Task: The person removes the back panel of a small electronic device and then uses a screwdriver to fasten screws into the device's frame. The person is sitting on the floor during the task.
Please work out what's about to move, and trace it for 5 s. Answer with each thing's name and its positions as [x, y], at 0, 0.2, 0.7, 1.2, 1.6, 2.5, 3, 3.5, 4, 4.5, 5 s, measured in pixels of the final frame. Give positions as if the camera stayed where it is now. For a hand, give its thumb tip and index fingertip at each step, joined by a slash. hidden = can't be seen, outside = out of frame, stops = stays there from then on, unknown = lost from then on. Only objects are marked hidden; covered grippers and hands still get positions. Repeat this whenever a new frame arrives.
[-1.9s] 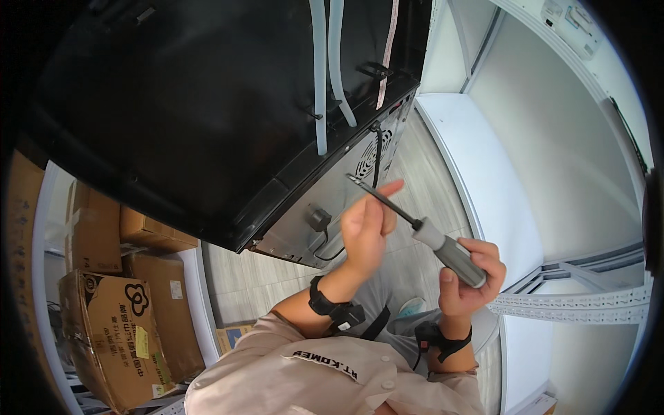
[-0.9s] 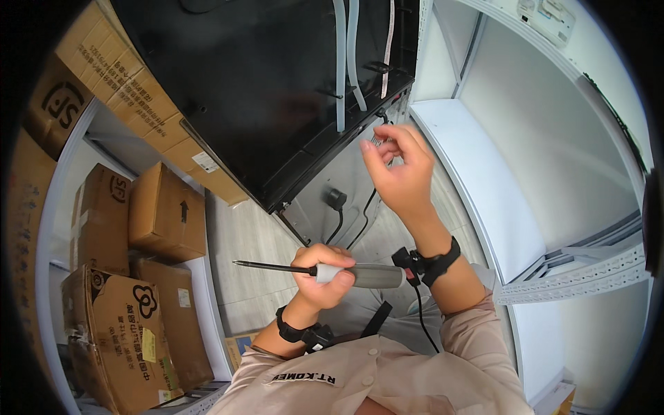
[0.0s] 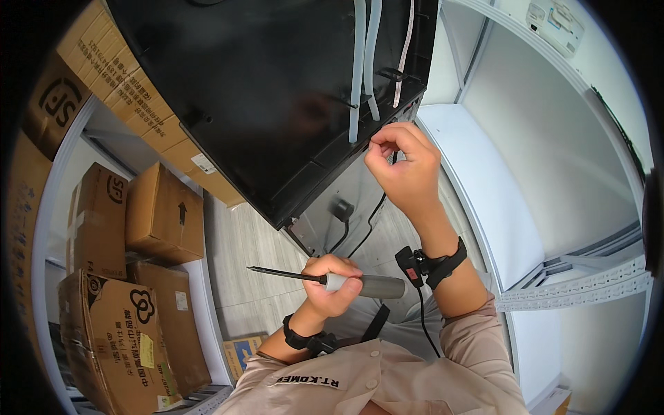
gray-handled screwdriver: [335, 281] [336, 279] [353, 273] [353, 271] [384, 266] [445, 206] [443, 205] [438, 198] [437, 195] [438, 192] [442, 189]
left hand: [359, 282]/[350, 276] [359, 278]/[353, 273] [377, 273]/[370, 268] [378, 276]/[371, 268] [410, 269]/[401, 263] [362, 147]/[381, 131] [363, 147]/[382, 134] [367, 149]/[382, 135] [366, 149]/[381, 134] [369, 148]/[388, 146] [375, 147]/[391, 148]
right hand: [377, 144]/[380, 140] [379, 143]/[382, 142] [372, 145]/[378, 146] [377, 148]/[381, 144] [439, 233]/[430, 204] [471, 244]/[479, 222] [470, 241]/[478, 217] [466, 234]/[474, 210] [463, 236]/[476, 208] [478, 234]/[480, 206] [475, 224]/[502, 182]

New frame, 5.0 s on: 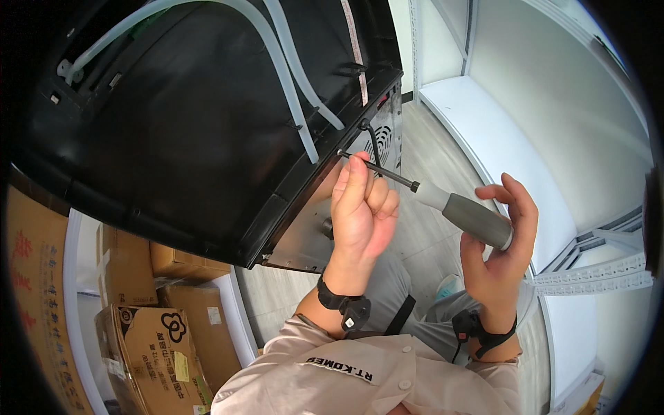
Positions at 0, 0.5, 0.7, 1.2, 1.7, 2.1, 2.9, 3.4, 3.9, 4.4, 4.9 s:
gray-handled screwdriver: [430, 195] [429, 196] [428, 199] [425, 199] [430, 197] [432, 195] [431, 197] [430, 199] [440, 198] [455, 197] [481, 206]
small silver screw: [340, 153] [341, 153] [340, 153] [340, 155] [342, 153] [342, 154] [342, 154] [340, 155] [338, 154] [342, 156] [359, 179]
left hand: [349, 158]/[365, 156] [350, 160]/[365, 151] [352, 161]/[366, 147] [350, 162]/[371, 158] [357, 163]/[376, 150] [356, 163]/[377, 153] [339, 161]/[352, 145] [334, 159]/[352, 142] [334, 158]/[346, 147] [338, 158]/[351, 153] [354, 178]/[365, 192]
right hand: [477, 231]/[504, 177] [466, 240]/[503, 191] [462, 241]/[498, 193] [464, 245]/[490, 210] [466, 238]/[506, 188] [471, 237]/[493, 200] [472, 233]/[490, 202] [469, 236]/[483, 211] [481, 231]/[495, 207] [495, 230]/[510, 208] [523, 238]/[535, 211]

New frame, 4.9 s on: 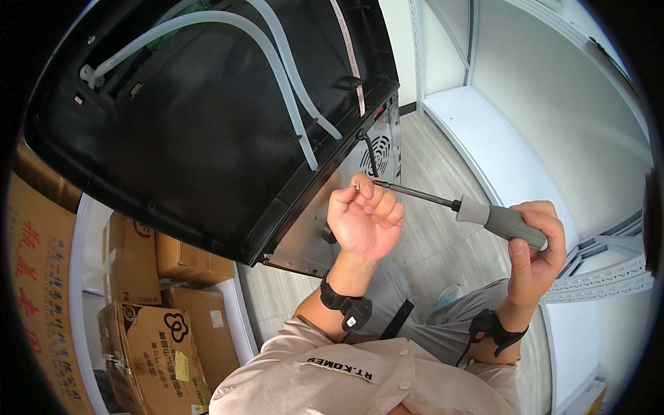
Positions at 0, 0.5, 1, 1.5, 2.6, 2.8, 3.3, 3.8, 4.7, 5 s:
gray-handled screwdriver: [472, 211] [466, 210] [439, 236] [389, 299] [495, 217] [461, 239] [387, 295] [364, 295] [350, 307] [346, 305]
small silver screw: [357, 186] [370, 206] [371, 229] [338, 270] hidden hidden hidden hidden hidden hidden
left hand: [352, 185]/[362, 198] [363, 197]/[374, 208] [369, 205]/[396, 206] [344, 247]/[344, 246] [378, 234]/[392, 240] [371, 239]/[386, 246] [287, 260]/[308, 246] [281, 252]/[299, 249] [272, 254]/[294, 249] [281, 253]/[303, 256]
right hand: [514, 240]/[526, 214] [509, 240]/[522, 214] [488, 268]/[510, 242] [427, 345]/[452, 333] [541, 256]/[557, 232] [507, 278]/[530, 258] [427, 336]/[460, 316] [393, 332]/[421, 319] [382, 343]/[400, 348] [381, 350]/[415, 332]

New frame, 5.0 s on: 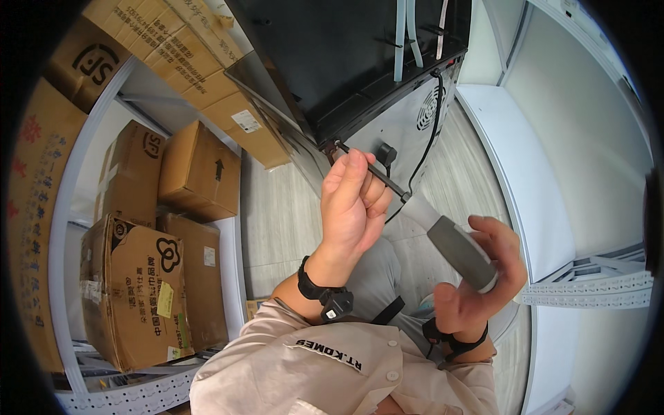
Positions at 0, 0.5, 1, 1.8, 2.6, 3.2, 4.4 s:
gray-handled screwdriver: [419, 210] [429, 209] [453, 226] [460, 244] [429, 218] [426, 216] [417, 218]
left hand: [345, 152]/[371, 159] [331, 150]/[362, 140] [345, 162]/[369, 167] [317, 179]/[351, 188] [341, 165]/[363, 164] [341, 156]/[366, 155] [349, 163]/[371, 169]
right hand: [447, 266]/[496, 235] [460, 254]/[491, 229] [490, 263]/[514, 245] [504, 277]/[528, 256] [452, 266]/[492, 252] [455, 257]/[490, 245] [437, 273]/[478, 245]

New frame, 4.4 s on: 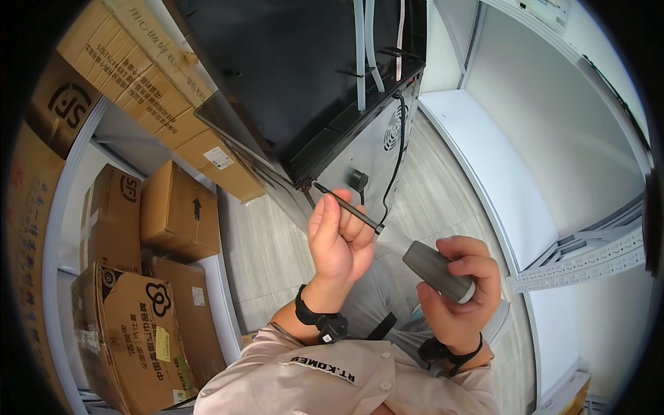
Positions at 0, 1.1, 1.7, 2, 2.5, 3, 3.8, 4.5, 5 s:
gray-handled screwdriver: [394, 239] [388, 245] [394, 234] [393, 234] [395, 234] [400, 235] [402, 234] [420, 234] [418, 246]
small silver screw: [313, 183] [313, 184] [313, 183] [312, 184] [314, 185] [311, 181] [313, 180] [318, 184] [351, 237]
left hand: [324, 196]/[345, 198] [321, 196]/[346, 201] [327, 193]/[352, 187] [326, 195]/[353, 199] [336, 200]/[357, 194] [305, 189]/[323, 173] [310, 185]/[325, 177] [316, 192]/[330, 185] [339, 214]/[351, 224]
right hand: [420, 285]/[454, 253] [419, 290]/[448, 264] [422, 281]/[450, 246] [424, 277]/[459, 244] [429, 275]/[456, 240] [435, 271]/[451, 250] [438, 270]/[455, 248] [462, 266]/[475, 248] [456, 285]/[475, 262]

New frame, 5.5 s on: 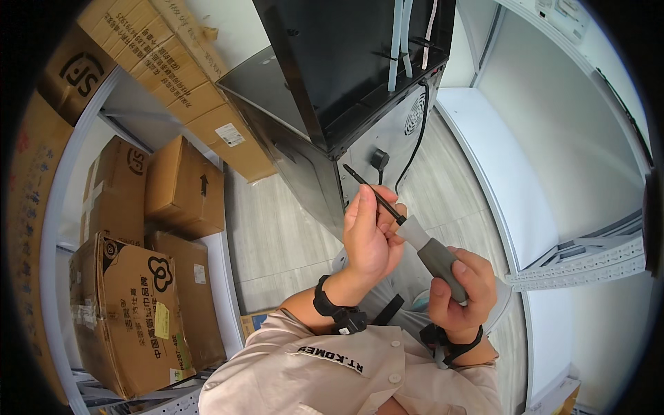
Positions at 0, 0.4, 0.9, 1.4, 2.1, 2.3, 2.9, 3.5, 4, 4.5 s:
gray-handled screwdriver: [413, 231] [408, 235] [414, 229] [413, 225] [415, 223] [415, 219] [417, 217] [415, 219] [414, 225] [410, 224]
left hand: [354, 186]/[387, 199] [353, 191]/[384, 203] [367, 187]/[388, 210] [372, 185]/[388, 206] [372, 186]/[390, 202] [389, 200]/[403, 207] [424, 246]/[453, 233] [429, 250]/[447, 233] [411, 239]/[436, 226] [406, 242]/[433, 223]
right hand: [432, 276]/[456, 262] [425, 281]/[451, 268] [433, 275]/[457, 261] [433, 268]/[456, 254] [435, 267]/[458, 251] [438, 263]/[459, 249] [446, 260]/[469, 234] [441, 267]/[470, 235] [441, 270]/[461, 241] [434, 269]/[459, 241]

